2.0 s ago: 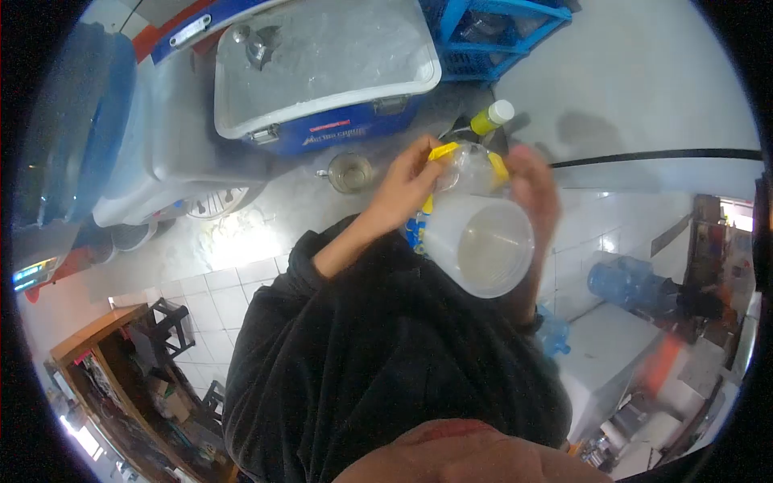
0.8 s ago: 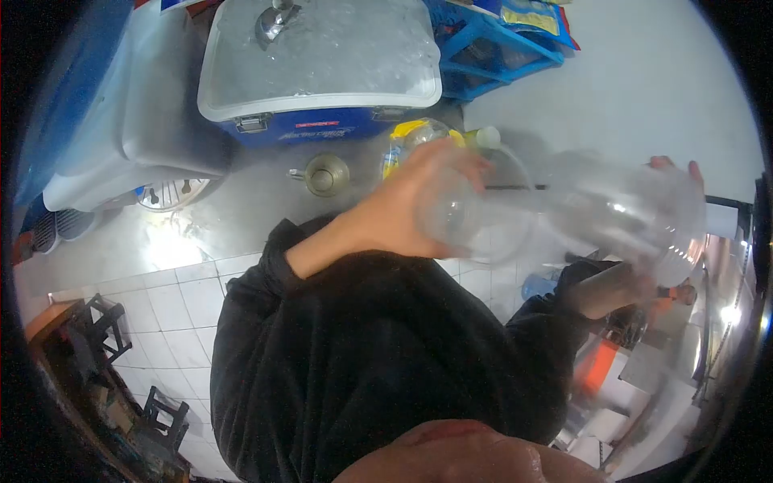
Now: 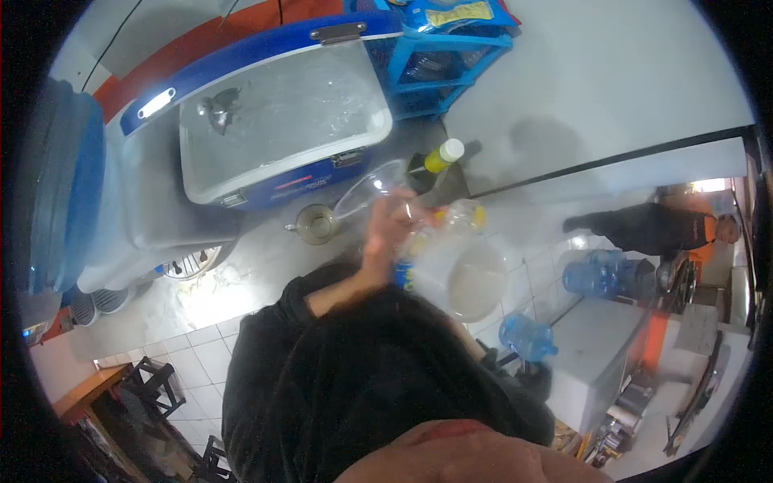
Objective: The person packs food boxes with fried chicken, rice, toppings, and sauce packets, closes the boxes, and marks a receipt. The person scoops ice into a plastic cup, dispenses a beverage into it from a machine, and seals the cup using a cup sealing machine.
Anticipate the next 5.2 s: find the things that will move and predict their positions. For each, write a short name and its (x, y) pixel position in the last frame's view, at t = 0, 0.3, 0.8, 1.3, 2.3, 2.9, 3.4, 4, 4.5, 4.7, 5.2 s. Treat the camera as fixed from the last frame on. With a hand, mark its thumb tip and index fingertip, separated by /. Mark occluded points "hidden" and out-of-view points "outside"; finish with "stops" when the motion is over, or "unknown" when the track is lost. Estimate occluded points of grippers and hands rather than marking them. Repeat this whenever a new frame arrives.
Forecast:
clear plastic cup: (380, 199) (420, 228) (231, 251) (111, 98) (151, 242) (202, 220) (162, 190) (132, 119) (109, 103) (109, 89) (109, 91)
stack of plastic cups in a sleeve: (457, 261) (517, 210) (470, 93) (421, 107) stops
blue and white cooler lid: (260, 58) (260, 58) (260, 58) (264, 18) outside stops
metal ice scoop: (220, 110) (220, 110) (220, 110) (220, 110) (206, 109) (200, 52) (173, 88) (161, 35) (191, 31) (169, 60) (176, 79)
left hand: (373, 233)/(404, 190) (436, 279)/(435, 188) (269, 278)/(206, 212) (148, 66)/(128, 37) (162, 287)/(150, 212) (223, 244)/(180, 201) (189, 202)/(153, 172) (149, 125)/(125, 105) (112, 107)/(107, 87) (113, 91)/(104, 80) (114, 85)/(101, 83)
right hand: (406, 288)/(432, 248) (461, 236)/(483, 216) (456, 123)/(488, 103) (472, 118)/(505, 93) (227, 94)/(221, 90) (216, 23)/(222, 11) (193, 67)/(182, 63) outside outside (138, 8)/(155, 21) (132, 6)/(146, 23)

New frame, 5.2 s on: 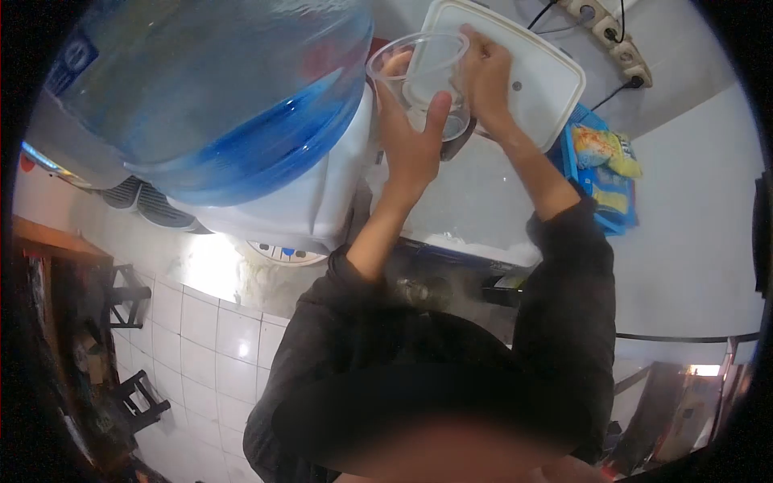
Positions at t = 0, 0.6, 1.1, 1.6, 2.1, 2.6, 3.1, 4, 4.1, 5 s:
clear plastic cup: (424, 82) (414, 116) (382, 265) (410, 208) (396, 235) (384, 236) (405, 214) (399, 234) (400, 229) (402, 267)
metal ice scoop: (457, 127) (449, 104) (469, 103) (477, 117) (454, 91) (442, 118) (431, 144) (440, 141) (441, 137) (449, 117)
left hand: (450, 94)/(406, 56) (423, 141)/(404, 98) (390, 315)/(377, 226) (427, 258)/(388, 166) (405, 283)/(375, 197) (399, 284)/(366, 197) (419, 261)/(380, 179) (414, 273)/(379, 198) (417, 266)/(377, 193) (424, 293)/(379, 225)
right hand: (470, 19)/(461, 45) outside/(480, 36) (515, 34)/(509, 63) (509, 108)/(504, 99) (481, 92)/(484, 79) (450, 108)/(447, 99) (445, 135)/(445, 135) (460, 124)/(461, 123) (464, 119)/(467, 123) (476, 99)/(469, 85)

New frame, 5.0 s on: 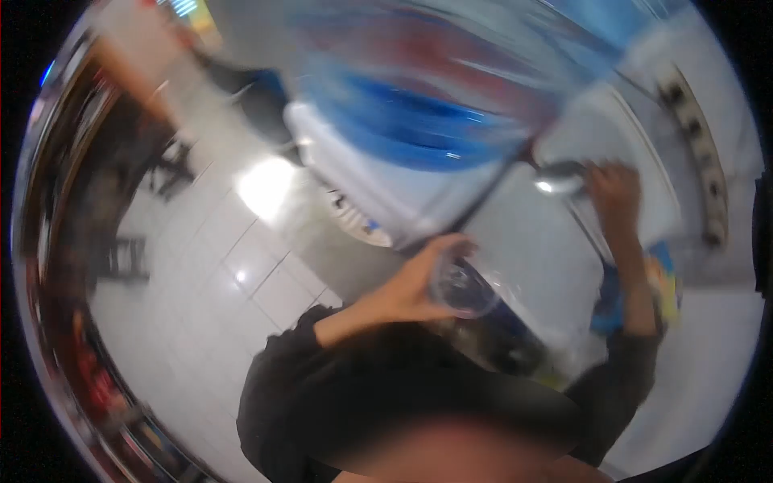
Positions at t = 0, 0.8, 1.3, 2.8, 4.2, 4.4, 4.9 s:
clear plastic cup: (463, 283) (469, 256) (461, 252) (496, 218) (441, 277) (437, 267) (433, 269)
metal ice scoop: (562, 180) (532, 189) (517, 179) (552, 177) (517, 251) (517, 266) (478, 271)
left hand: (466, 316)/(466, 235) (471, 292)/(473, 208) (464, 286)/(461, 212) (504, 245)/(499, 176) (441, 297)/(436, 240) (436, 291)/(431, 235) (437, 291)/(428, 236)
right hand: (589, 178)/(590, 162) (555, 181)/(553, 180) (544, 173)/(540, 163) (582, 165)/(582, 155) (542, 274)/(554, 248) (542, 286)/(554, 260) (498, 293)/(510, 263)

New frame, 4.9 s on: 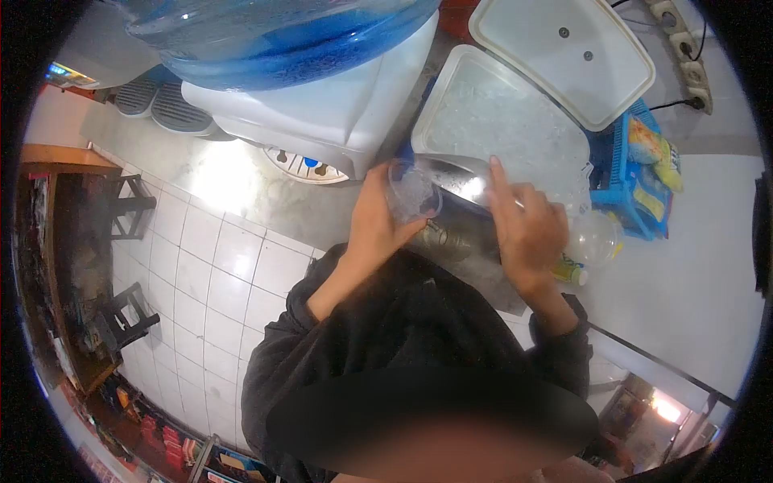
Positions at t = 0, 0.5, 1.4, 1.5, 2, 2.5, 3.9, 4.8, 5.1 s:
clear plastic cup: (412, 193) (395, 211) (340, 307) (331, 318) (239, 373) (156, 366) (87, 145) (97, 99) (97, 93)
blue and white cooler lid: (563, 53) (563, 53) (563, 53) (588, 61) (573, 106) (512, 151) hidden hidden hidden
metal ice scoop: (460, 180) (527, 110) (486, 97) (486, 97) (486, 97) (486, 97) hidden hidden hidden
left hand: (424, 215)/(393, 161) (419, 234)/(377, 174) (382, 317)/(317, 289) (378, 328)/(306, 304) (280, 381)/(203, 359) (177, 366)/(145, 347) (75, 226)/(73, 214) (62, 168)/(64, 157) (67, 158)/(70, 148)
right hand: (491, 198)/(493, 163) (567, 128)/(564, 87) (613, 17)/(615, 6) (624, 44)/(627, 23) (587, 122)/(596, 93) (463, 126)/(488, 107) (83, 156)/(90, 126) (91, 98)/(104, 89) (93, 92)/(101, 87)

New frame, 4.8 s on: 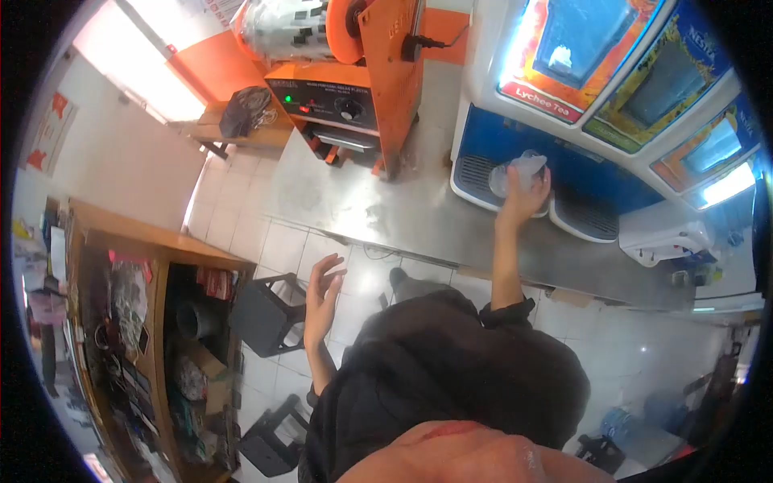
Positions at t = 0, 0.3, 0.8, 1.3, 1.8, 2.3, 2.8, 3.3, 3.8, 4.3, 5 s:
clear plastic cup: (516, 175) (519, 165) (510, 148) (511, 140) (517, 139) (517, 143) (516, 143) (514, 142) (513, 141) (516, 141) (528, 145)
left hand: (341, 278)/(336, 257) (335, 257)/(336, 239) (289, 224)/(292, 208) (287, 226)/(291, 212) (300, 218)/(306, 204) (311, 222)/(316, 210) (362, 254)/(362, 258) (363, 293)/(364, 291) (347, 302)/(351, 307) (340, 304)/(343, 308) (344, 304)/(344, 307)
right hand: (507, 168)/(543, 168) (502, 158)/(541, 162) (487, 130)/(537, 147) (489, 116)/(538, 133) (492, 118)/(543, 133) (494, 126)/(540, 132) (492, 118)/(500, 107) (478, 120)/(497, 113) (487, 124)/(532, 131) (491, 125)/(538, 133) (505, 136)/(521, 135)

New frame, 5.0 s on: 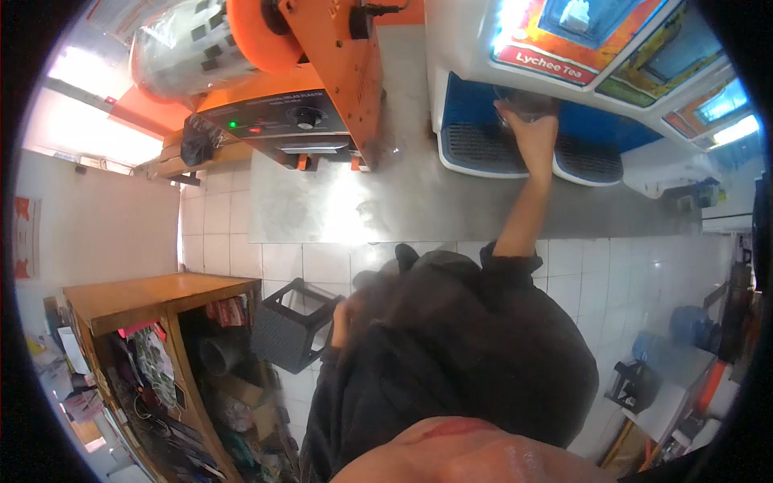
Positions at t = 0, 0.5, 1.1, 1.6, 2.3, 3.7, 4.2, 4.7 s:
left hand: (361, 309)/(362, 311) (392, 271)/(388, 269) (481, 242)/(490, 242) (470, 232)/(479, 236) (471, 236)/(483, 241) (475, 239)/(484, 244) (529, 101)/(491, 82) (504, 223)/(513, 209)
right hand: (498, 104)/(514, 98) (499, 110)/(541, 86) (498, 105)/(537, 86) (494, 94)/(542, 79) (493, 98)/(519, 91) (490, 95)/(535, 82) unknown

